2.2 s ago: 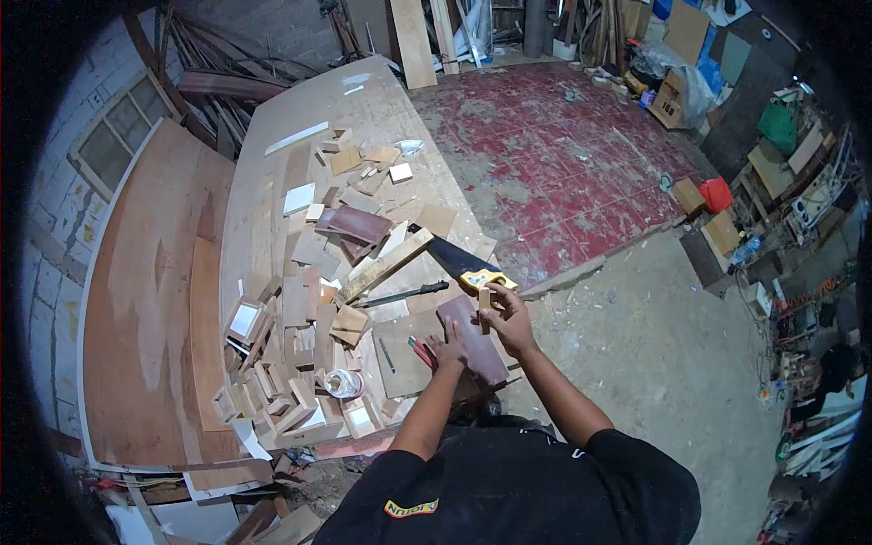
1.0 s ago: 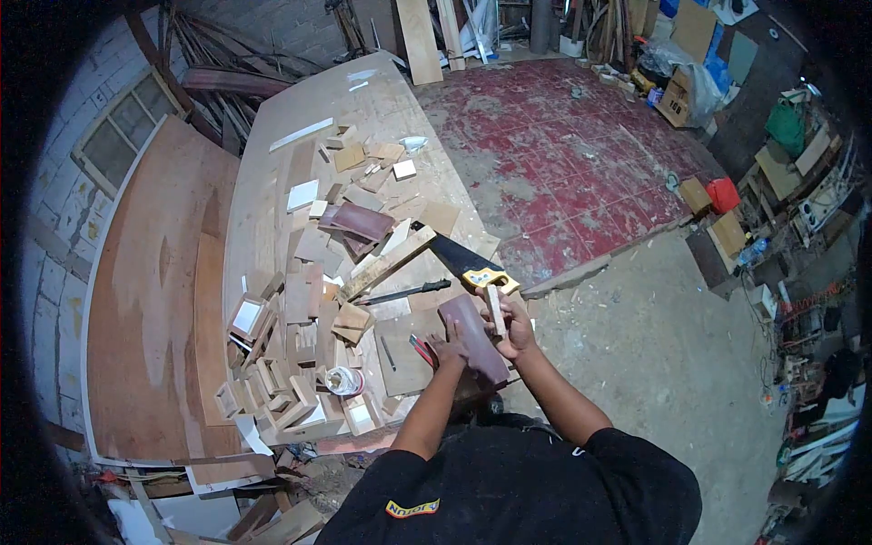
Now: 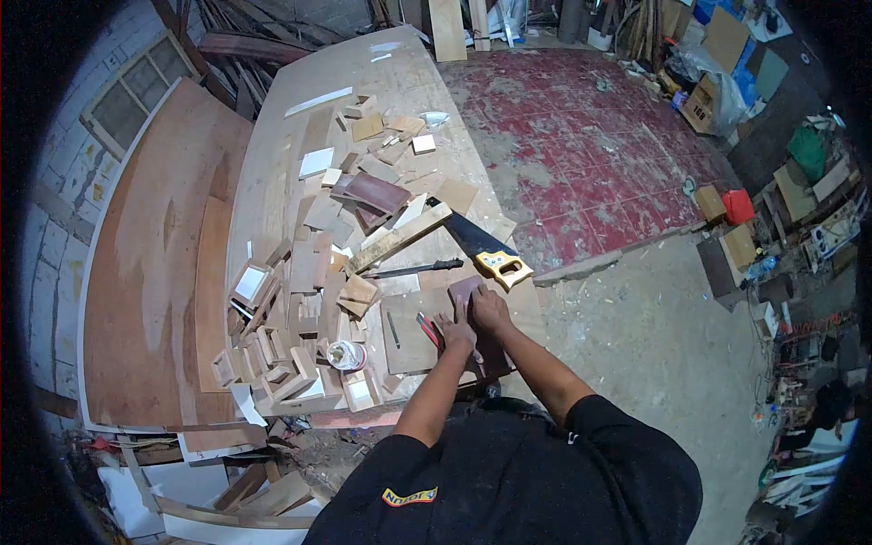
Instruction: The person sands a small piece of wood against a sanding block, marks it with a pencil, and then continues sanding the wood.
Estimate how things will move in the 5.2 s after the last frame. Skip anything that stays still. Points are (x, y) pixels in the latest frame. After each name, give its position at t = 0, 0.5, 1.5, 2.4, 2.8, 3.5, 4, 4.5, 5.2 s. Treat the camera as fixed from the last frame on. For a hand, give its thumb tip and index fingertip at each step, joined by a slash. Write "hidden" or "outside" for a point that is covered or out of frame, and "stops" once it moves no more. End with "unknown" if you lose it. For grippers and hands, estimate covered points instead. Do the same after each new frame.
small light wood piece: (478, 294) (475, 298) (469, 312) (468, 297) (470, 294) (469, 296) (473, 295) (474, 291) (483, 276)
left hand: (476, 353)/(462, 301) (469, 342)/(463, 300) (470, 341)/(465, 302) (466, 348)/(458, 319) (473, 337)/(463, 305) (467, 340)/(459, 316) unknown
right hand: (477, 302)/(478, 295) (474, 309)/(478, 306) (476, 314)/(481, 316) (467, 300)/(471, 300) (471, 298)/(476, 301) (470, 301)/(472, 299) (472, 301)/(476, 298) (475, 300)/(478, 298) (482, 279)/(480, 256)

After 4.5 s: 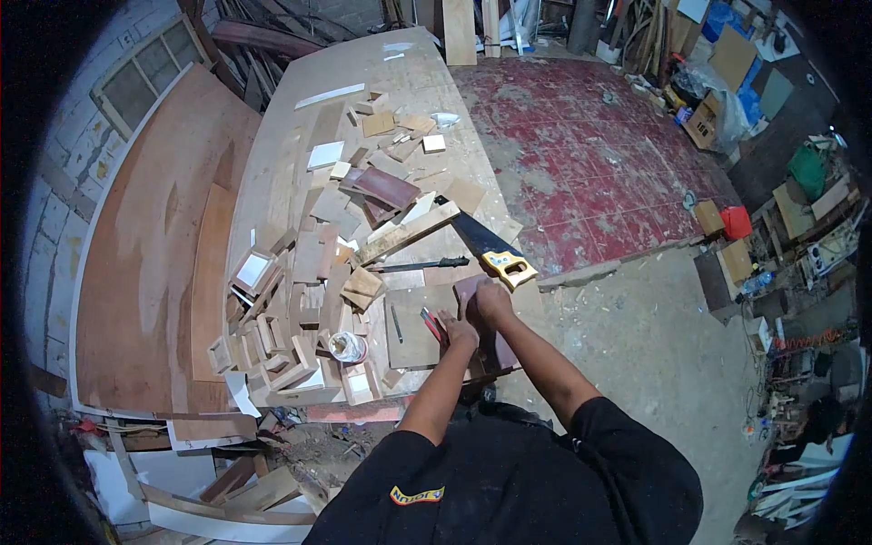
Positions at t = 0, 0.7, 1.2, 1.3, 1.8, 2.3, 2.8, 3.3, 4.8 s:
small light wood piece: (480, 289) (493, 271) (494, 279) (494, 281) (505, 289) (513, 289) (507, 282) (498, 322) (483, 317)
right hand: (481, 297)/(483, 296) (492, 274)/(491, 252) (495, 280)/(494, 260) (495, 282)/(494, 261) (510, 262)/(495, 268) (518, 260)/(488, 258) (514, 268)/(505, 265) (500, 322)/(510, 322) (485, 321)/(488, 301)

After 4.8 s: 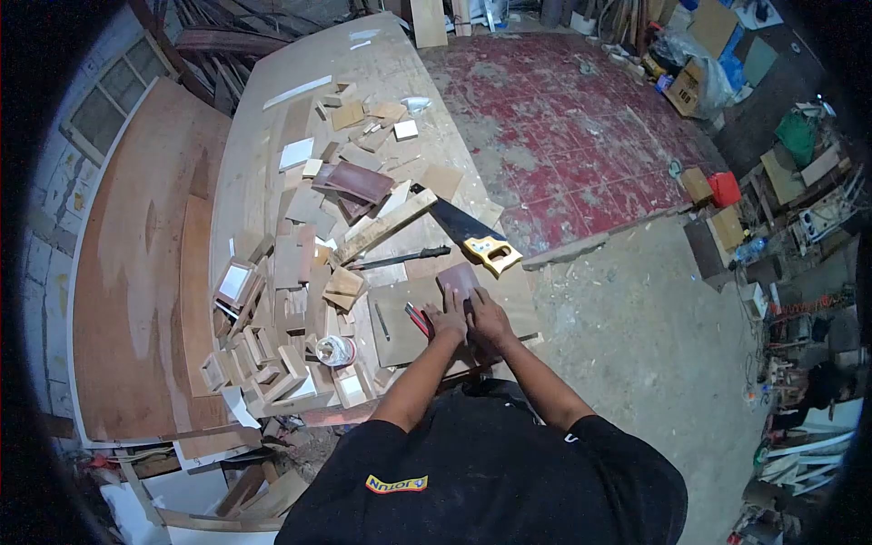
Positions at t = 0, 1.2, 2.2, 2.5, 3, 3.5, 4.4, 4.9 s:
small light wood piece: (469, 308) (484, 291) (462, 289) (462, 292) (461, 296) (460, 300) hidden hidden
left hand: (466, 325)/(454, 287) (473, 348)/(455, 290) (468, 346)/(456, 294) (466, 338)/(456, 291) (471, 345)/(457, 292) (466, 339)/(456, 293) (462, 339)/(455, 294) (470, 344)/(455, 290)
right hand: (471, 312)/(472, 291) (482, 294)/(486, 276) (462, 296)/(467, 290) (470, 314)/(477, 312) (469, 318)/(472, 311) (461, 307)/(466, 301) (469, 308)/(474, 305) (472, 316)/(477, 316)

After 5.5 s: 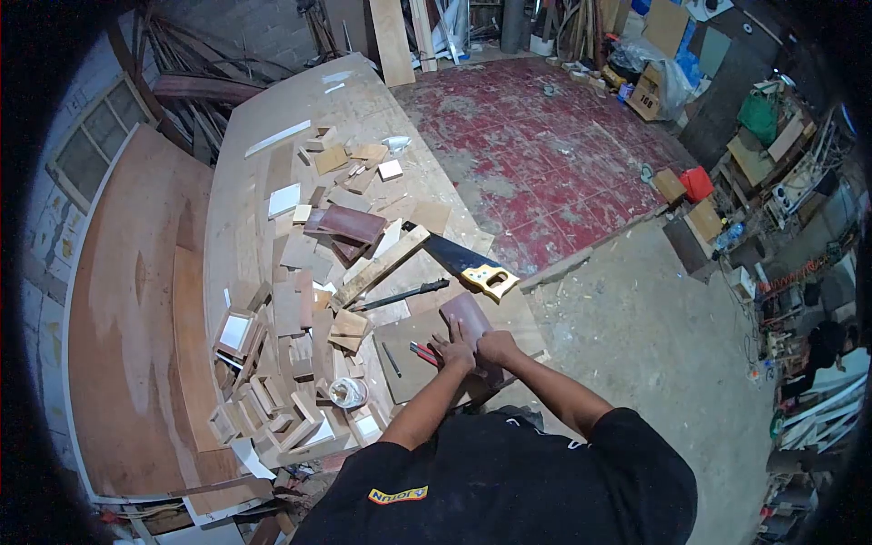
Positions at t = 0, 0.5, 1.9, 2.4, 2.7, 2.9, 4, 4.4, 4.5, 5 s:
right hand: (480, 351)/(485, 347) (476, 340)/(480, 337) (477, 344)/(481, 343) (475, 336)/(477, 330) (477, 324)/(479, 321) (471, 325)/(475, 321) (468, 330)/(472, 326) (486, 355)/(491, 353) (483, 344)/(485, 341) (496, 324)/(486, 306)

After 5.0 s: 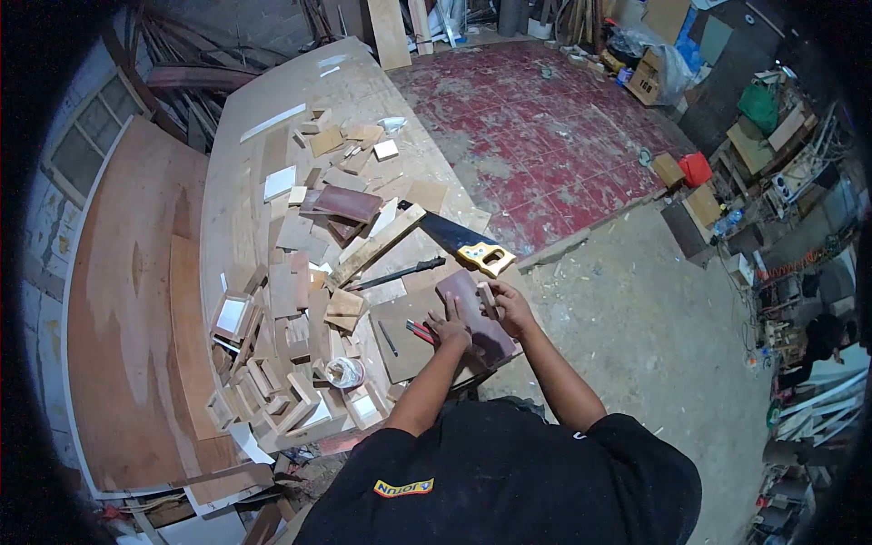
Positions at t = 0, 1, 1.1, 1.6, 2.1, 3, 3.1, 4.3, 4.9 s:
small light wood piece: (486, 298) (490, 300) (487, 301) (472, 299) (470, 305) hidden hidden hidden hidden
left hand: (470, 336)/(454, 295) (468, 336)/(453, 295) (470, 340)/(454, 297) (478, 352)/(456, 297) (476, 348)/(454, 297) (477, 348)/(455, 297) (476, 347)/(455, 297) (470, 346)/(455, 297) unknown
right hand: (493, 301)/(483, 282) (489, 300)/(490, 284) (486, 301)/(490, 283) (471, 301)/(473, 293) (471, 304)/(474, 296) (484, 319)/(486, 316) (479, 315)/(483, 309) (478, 319)/(481, 315) (483, 314)/(485, 310)

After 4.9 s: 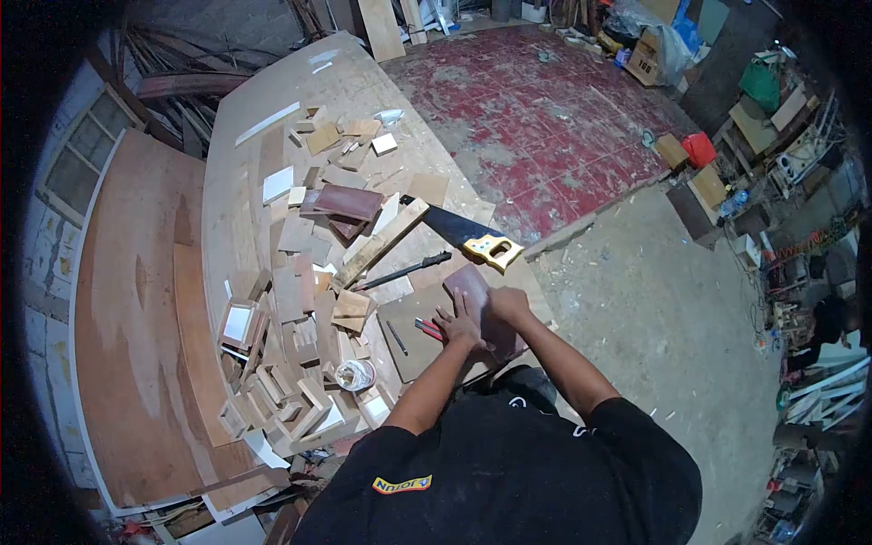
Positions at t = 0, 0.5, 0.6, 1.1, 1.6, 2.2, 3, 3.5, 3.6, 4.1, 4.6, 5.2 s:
right hand: (493, 309)/(494, 304) (497, 314)/(500, 313) (490, 303)/(494, 302) (496, 318)/(501, 317) (494, 317)/(494, 313) (500, 289)/(497, 284) (501, 286)/(499, 280) (506, 282)/(499, 274) (507, 281)/(499, 274) (510, 278)/(503, 270) (513, 281)/(506, 271) (496, 296)/(492, 281)

